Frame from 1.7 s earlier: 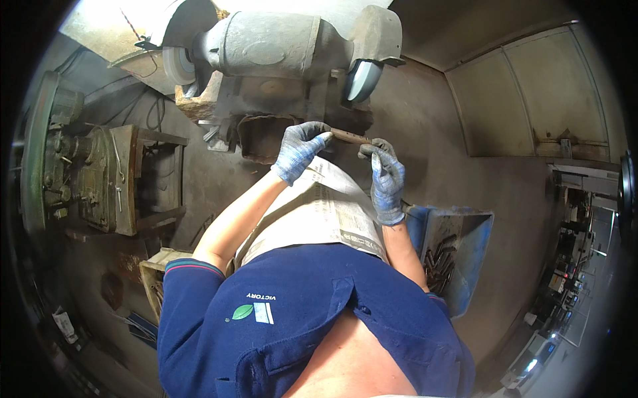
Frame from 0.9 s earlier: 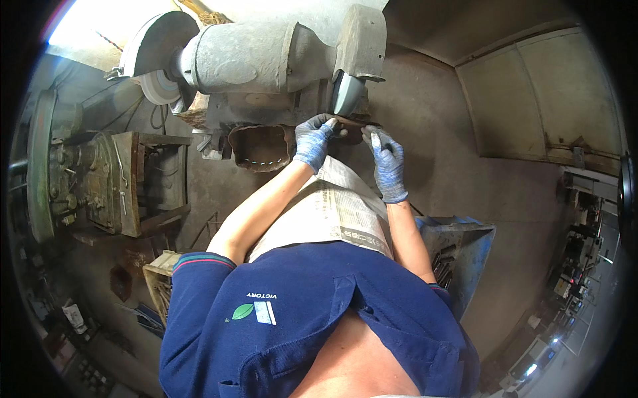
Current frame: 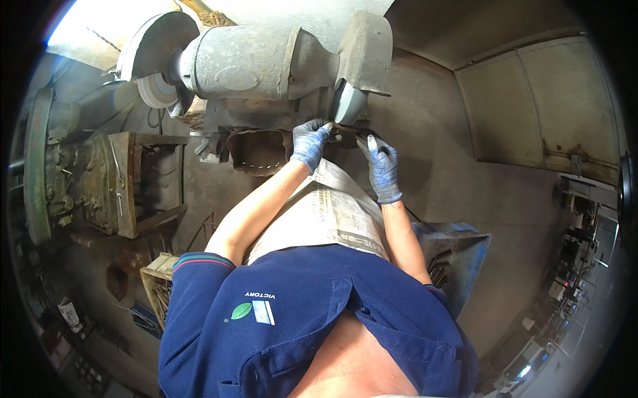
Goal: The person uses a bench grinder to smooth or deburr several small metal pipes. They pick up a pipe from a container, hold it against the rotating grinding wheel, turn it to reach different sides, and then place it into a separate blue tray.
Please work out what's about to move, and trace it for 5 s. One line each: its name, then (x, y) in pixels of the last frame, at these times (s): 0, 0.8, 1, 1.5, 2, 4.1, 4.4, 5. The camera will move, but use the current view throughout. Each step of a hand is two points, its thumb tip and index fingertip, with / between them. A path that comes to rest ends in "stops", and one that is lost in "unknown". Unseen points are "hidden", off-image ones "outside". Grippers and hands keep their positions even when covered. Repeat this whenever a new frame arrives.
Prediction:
short rusty metal pipe: (351, 129) (321, 143) (325, 154) (331, 164) (338, 144) (343, 159) (377, 200) (442, 267)
left hand: (331, 124)/(334, 124) (298, 144)/(300, 139) (300, 158)/(302, 151) (309, 151)/(309, 158) (318, 143)/(320, 139) (317, 159)/(319, 149) (341, 186)/(344, 176) (254, 182)/(256, 178)
right hand: (368, 138)/(360, 137) (344, 169)/(342, 152) (349, 185)/(349, 164) (345, 202)/(349, 177) (360, 166)/(359, 151) (353, 191)/(358, 172) (370, 235)/(388, 215) (437, 261)/(442, 259)

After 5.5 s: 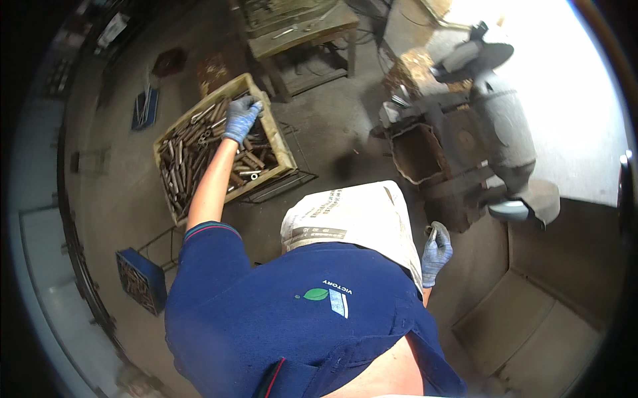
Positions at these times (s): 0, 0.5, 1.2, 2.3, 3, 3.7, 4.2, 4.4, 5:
short rusty metal pipe: hidden hidden hidden (257, 140) (449, 195) (475, 221) (482, 217) (483, 221) (478, 205)
left hand: (265, 104)/(266, 103) (261, 153)/(261, 145) (265, 151)/(264, 145) (254, 133)/(255, 132) (439, 187)/(445, 182) (468, 203)/(470, 203) (479, 203)/(480, 204) (479, 209)/(480, 209) (475, 193)/(475, 194)
right hand: (435, 230)/(436, 223) (429, 218)/(429, 211) (430, 231)/(431, 225) (429, 229)/(429, 224) (437, 224)/(454, 214) (464, 242)/(475, 237) (472, 235)/(480, 232) (475, 238)/(482, 234) (474, 226)/(477, 220)

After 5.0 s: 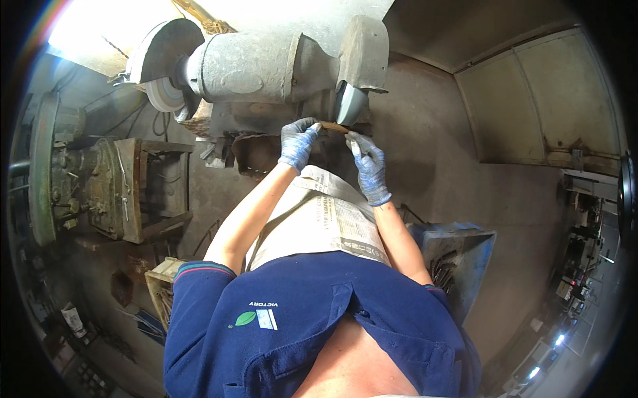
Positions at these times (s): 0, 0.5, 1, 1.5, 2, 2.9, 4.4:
short rusty metal pipe: (334, 127) (332, 125) (327, 151) (340, 144) (348, 134) (344, 128) (386, 207)
left hand: (320, 124)/(322, 123) (317, 122)/(320, 122) (303, 138)/(307, 143) (321, 144)/(321, 140) (329, 134)/(331, 131) (330, 124)/(332, 126) (331, 189)/(334, 181)
right hand: (353, 144)/(350, 135) (350, 140)/(346, 133) (337, 187)/(344, 159) (355, 169)/(356, 153) (368, 152)/(363, 143) (363, 141)/(358, 137) (383, 245)/(400, 225)

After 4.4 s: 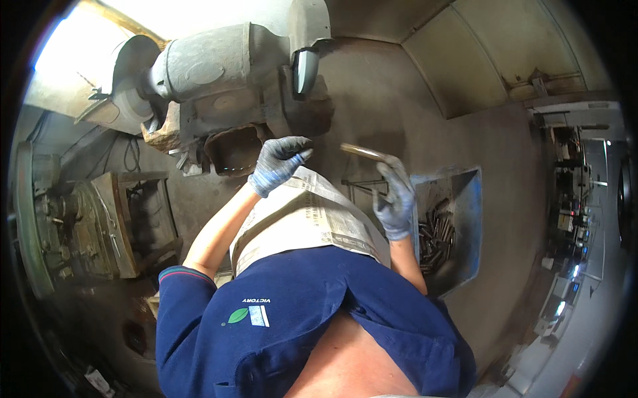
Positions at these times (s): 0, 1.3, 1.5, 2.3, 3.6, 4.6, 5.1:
short rusty metal pipe: hidden hidden hidden (198, 281) (300, 135) (316, 101) (297, 103)
left hand: (308, 154)/(309, 146) (227, 305)/(219, 300) (229, 302)/(224, 302) (200, 293)/(194, 288) (280, 140)/(282, 129) (302, 102)/(305, 101) (285, 104)/(286, 104)
right hand: (373, 189)/(384, 166) (320, 160)/(313, 154) (324, 167)/(317, 161) (312, 187)/(303, 177) (320, 150)/(313, 139) (336, 111)/(332, 105) (320, 112)/(314, 107)

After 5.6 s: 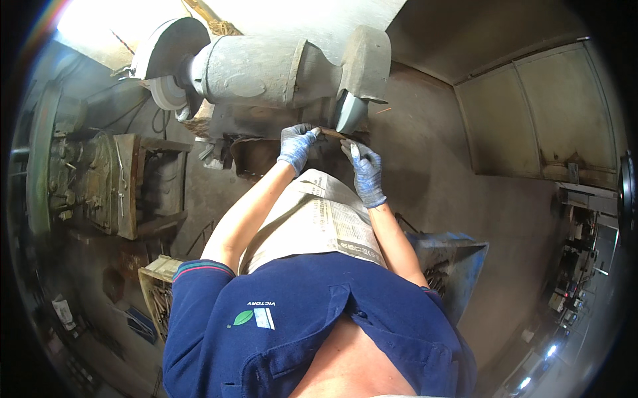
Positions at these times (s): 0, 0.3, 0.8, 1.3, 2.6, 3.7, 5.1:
short rusty metal pipe: (333, 134) (323, 135) (332, 166) (337, 149) (338, 135) (400, 226) hidden
left hand: (321, 129)/(323, 131) (308, 135)/(311, 133) (307, 152)/(308, 159) (317, 148)/(320, 145) (323, 130)/(326, 132) (328, 197)/(330, 188) (197, 287)/(190, 284)
right hand: (352, 147)/(347, 142) (345, 155)/(341, 144) (342, 208)/(349, 180) (355, 173)/(354, 159) (356, 149)/(351, 144) (387, 261)/(409, 243) (336, 196)/(334, 188)

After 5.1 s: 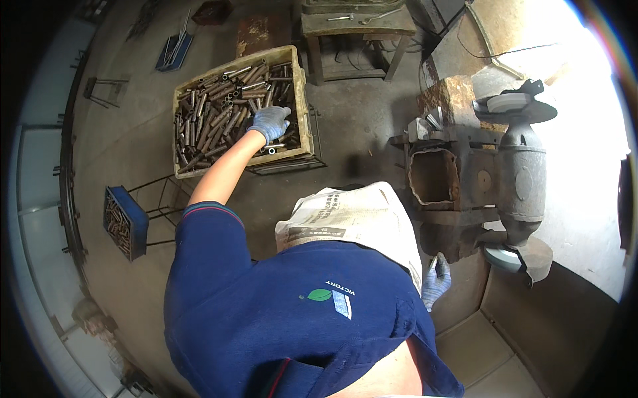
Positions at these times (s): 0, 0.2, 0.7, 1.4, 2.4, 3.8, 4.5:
short rusty metal pipe: hidden hidden hidden (271, 110) (468, 249) (470, 255) (475, 255)
left hand: (288, 122)/(286, 112) (290, 118)/(287, 110) (284, 107)/(287, 101) (273, 91)/(271, 89) (463, 223)/(457, 235) (471, 238)/(471, 238) (474, 242)/(475, 242)
right hand: (435, 259)/(439, 254) (430, 264)/(434, 260) (428, 265)/(432, 260) (425, 269)/(429, 265) (443, 259)/(459, 258) (455, 272)/(464, 268) (464, 269)/(471, 267)

